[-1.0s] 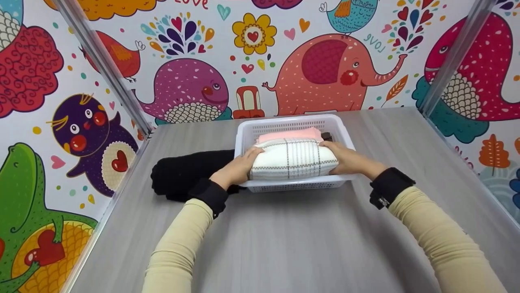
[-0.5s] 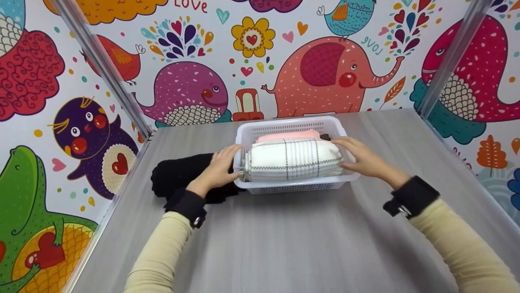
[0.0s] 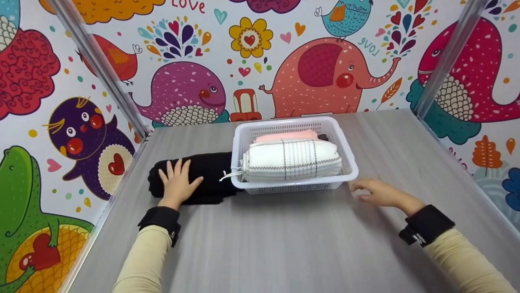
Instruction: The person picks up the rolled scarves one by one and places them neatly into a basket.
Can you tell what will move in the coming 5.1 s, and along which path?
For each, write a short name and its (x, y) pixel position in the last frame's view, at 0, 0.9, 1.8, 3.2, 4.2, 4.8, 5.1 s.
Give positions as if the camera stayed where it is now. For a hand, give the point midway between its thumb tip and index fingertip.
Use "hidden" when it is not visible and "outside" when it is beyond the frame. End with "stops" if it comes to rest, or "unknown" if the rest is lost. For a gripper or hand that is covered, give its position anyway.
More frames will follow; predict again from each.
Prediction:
rolled black scarf: (196, 177) (197, 181) (196, 200) (278, 223) (301, 220) stops
left hand: (196, 172) (195, 183) (197, 203) (277, 222) (266, 223) stops

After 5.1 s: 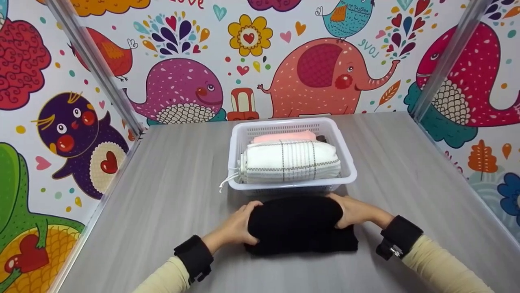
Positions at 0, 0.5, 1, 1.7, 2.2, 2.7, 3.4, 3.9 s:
rolled black scarf: (298, 225) (300, 222) (306, 200) (295, 109) (288, 120) stops
left hand: (260, 226) (258, 224) (252, 198) (242, 107) (244, 119) (241, 128) (250, 127) (251, 124)
right hand: (329, 218) (335, 214) (350, 187) (346, 90) (335, 104) (324, 120) (322, 127) (325, 116)

